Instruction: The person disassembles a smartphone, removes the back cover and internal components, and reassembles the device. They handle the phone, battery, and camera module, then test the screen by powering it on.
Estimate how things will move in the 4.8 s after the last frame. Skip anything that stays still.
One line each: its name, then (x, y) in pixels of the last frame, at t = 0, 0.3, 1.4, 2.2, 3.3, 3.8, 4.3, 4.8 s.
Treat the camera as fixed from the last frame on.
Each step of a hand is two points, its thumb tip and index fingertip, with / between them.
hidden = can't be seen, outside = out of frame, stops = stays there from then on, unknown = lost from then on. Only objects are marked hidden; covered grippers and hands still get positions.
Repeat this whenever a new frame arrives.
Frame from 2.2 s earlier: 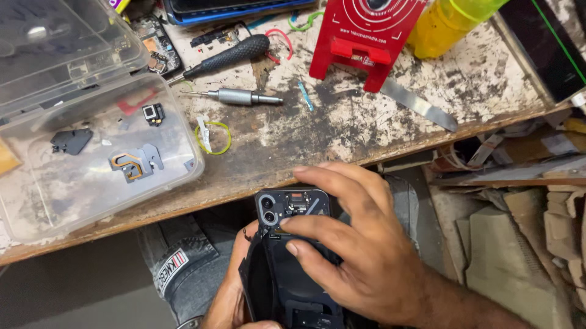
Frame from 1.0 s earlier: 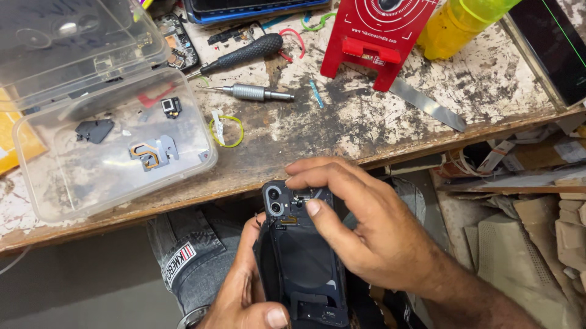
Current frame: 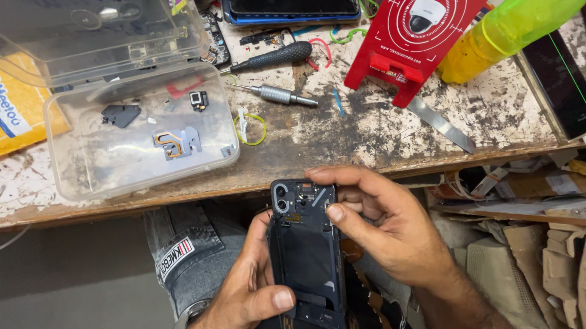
opened dark smartphone body: (307, 254) (304, 255) (307, 248) (295, 232) (271, 220) (273, 227) (273, 223) (277, 230)
black inner phone cover with round coil: (302, 236) (300, 237) (299, 231) (291, 217) (268, 206) (271, 213) (271, 207) (274, 214)
left hand: (285, 289)/(292, 212) (281, 285)/(293, 212) (259, 271)/(299, 209) (278, 282)/(277, 188) (271, 272)/(252, 171) (277, 280)/(255, 177) (275, 269)/(257, 175) (275, 271)/(265, 179)
right hand: (334, 211)/(318, 176) (331, 213)/(316, 178) (336, 194)/(318, 162) (330, 184)/(320, 145) (300, 197)/(294, 163) (299, 204)/(297, 160) (308, 202)/(288, 164) (317, 211)/(290, 175)

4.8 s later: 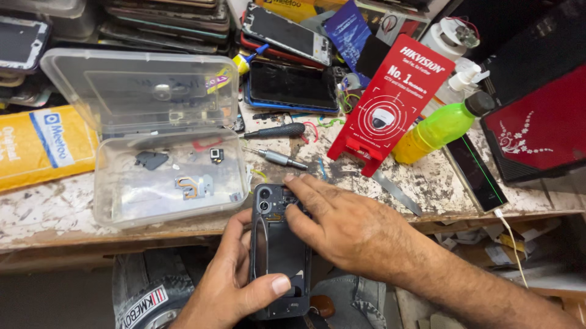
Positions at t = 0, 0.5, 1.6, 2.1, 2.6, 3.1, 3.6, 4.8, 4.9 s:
opened dark smartphone body: (281, 250) (287, 258) (291, 233) (290, 232) (292, 230) (295, 231) (296, 238) (296, 245) (296, 244)
black inner phone cover with round coil: (279, 238) (284, 246) (288, 221) (287, 220) (289, 219) (293, 218) (295, 222) (305, 210) (305, 211)
left hand: (280, 281)/(269, 213) (284, 282)/(277, 216) (291, 256)/(277, 195) (295, 242)/(282, 189) (289, 242)/(281, 190) (286, 247)/(283, 194) (283, 250)/(282, 199) (285, 254)/(285, 197) (286, 255)/(286, 197)
right hand: (314, 235)/(296, 206) (306, 236)/(286, 210) (311, 208)/(293, 167) (312, 207)/(293, 171) (313, 215)/(294, 179) (320, 219)/(310, 189) (316, 207)/(320, 176) (321, 183)/(312, 162) (317, 185)/(312, 164)

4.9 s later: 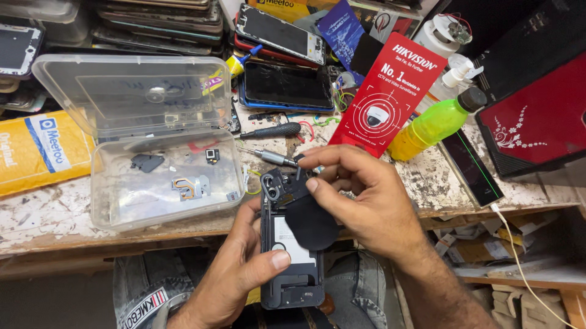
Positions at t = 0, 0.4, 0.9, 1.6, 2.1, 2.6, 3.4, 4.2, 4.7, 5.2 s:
opened dark smartphone body: (291, 245) (296, 233) (301, 223) (293, 221) (296, 223) (283, 234) (284, 242) (289, 231) (284, 193) (279, 181)
black inner phone cover with round coil: (299, 212) (289, 217) (306, 213) (308, 209) (305, 216) (272, 226) (271, 231) (241, 221) (239, 195) (246, 186)
left hand: (281, 255)/(281, 198) (315, 248)/(285, 193) (272, 209)/(286, 187) (257, 206)/(281, 184) (313, 242)/(283, 188) (309, 255)/(258, 179) (262, 270)/(258, 190) (238, 231)/(265, 197) (230, 187)/(271, 167) (243, 178)/(248, 149)
right hand: (311, 186)/(305, 165) (296, 213)/(301, 174) (323, 189)/(317, 174) (335, 185)/(336, 172) (333, 195)/(331, 172) (301, 205)/(281, 186) (295, 207)/(281, 181) (287, 233)/(259, 222) (291, 245)/(287, 227) (277, 250)/(281, 232)

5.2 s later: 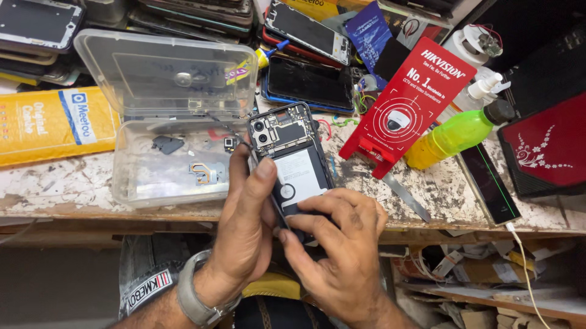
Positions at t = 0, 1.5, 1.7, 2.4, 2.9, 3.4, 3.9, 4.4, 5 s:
opened dark smartphone body: (295, 172) (300, 158) (300, 158) (294, 157) (292, 164) (293, 188) (290, 191) (285, 191) (288, 197)
black inner phone cover with round coil: (263, 174) (286, 152) (285, 152) (282, 155) (279, 161) (280, 187) stops
left hand: (261, 164)/(267, 139) (292, 173)/(264, 136) (290, 174)/(259, 136) (285, 173)/(254, 139) (284, 187)/(248, 148) (291, 214)/(242, 173) (297, 224)/(249, 173) (292, 238)/(258, 174) (295, 242)/(263, 172)
right hand: (286, 240)/(292, 222) (297, 213)/(305, 201) (297, 211)/(305, 204) (296, 220)/(303, 209) (299, 233)/(306, 226) (297, 251)/(312, 246) (295, 249)/(310, 242) (296, 251)/(321, 223) (307, 211)/(309, 173)

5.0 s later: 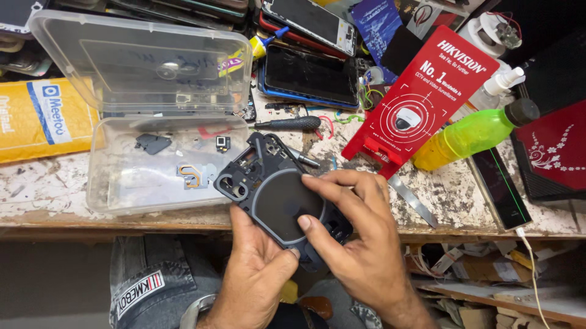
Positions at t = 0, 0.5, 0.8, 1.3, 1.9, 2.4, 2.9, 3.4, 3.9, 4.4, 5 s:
opened dark smartphone body: (287, 203) (290, 206) (289, 207) (286, 213) (289, 216) (293, 220) (301, 231) (294, 233) (293, 222) (307, 219) (313, 251)
black inner phone cover with round coil: (277, 196) (281, 202) (280, 204) (297, 196) (291, 196) (297, 153) (170, 150) (150, 161) (174, 165) stops
left hand: (294, 252)/(261, 175) (296, 251)/(267, 179) (294, 250)/(267, 179) (297, 255)/(270, 178) (293, 256)/(268, 180) (295, 262)/(274, 180) (296, 274)/(282, 191) (293, 270)/(271, 192) (292, 272)/(268, 182) (301, 265)/(296, 186) (308, 265)/(304, 207)
right hand: (307, 221)/(311, 180) (307, 215)/(311, 178) (307, 228)/(307, 183) (318, 210)/(317, 175) (305, 200)/(318, 180) (314, 156)/(321, 139) (167, 134)/(157, 119) (175, 180)/(162, 154) (254, 166)/(269, 151) (338, 263)/(347, 230) (316, 241)/(321, 227)

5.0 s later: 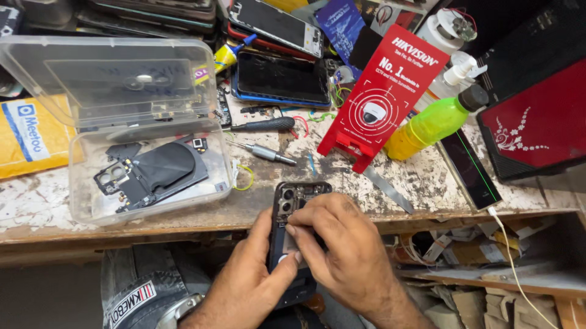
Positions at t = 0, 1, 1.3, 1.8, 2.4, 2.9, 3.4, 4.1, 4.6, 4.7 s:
opened dark smartphone body: (296, 243) (294, 251) (294, 253) (295, 250) (296, 257) (296, 246) (289, 248) (292, 250) (291, 256) (292, 256)
left hand: (293, 258)/(286, 204) (296, 264)/(291, 201) (296, 264)/(293, 214) (296, 263)/(295, 214) (294, 269)/(297, 223) (296, 257)/(300, 216) (285, 236)/(287, 216) (287, 245)/(289, 219) (287, 243)/(288, 223) (285, 245)/(289, 225)
right hand: (296, 233)/(299, 218) (307, 236)/(300, 221) (305, 236)/(303, 225) (306, 233)/(306, 224) (310, 239)/(308, 229) (345, 229)/(357, 208) (322, 241)/(328, 230) (316, 238)/(324, 230) (327, 224)/(336, 209) (326, 224)/(332, 212)

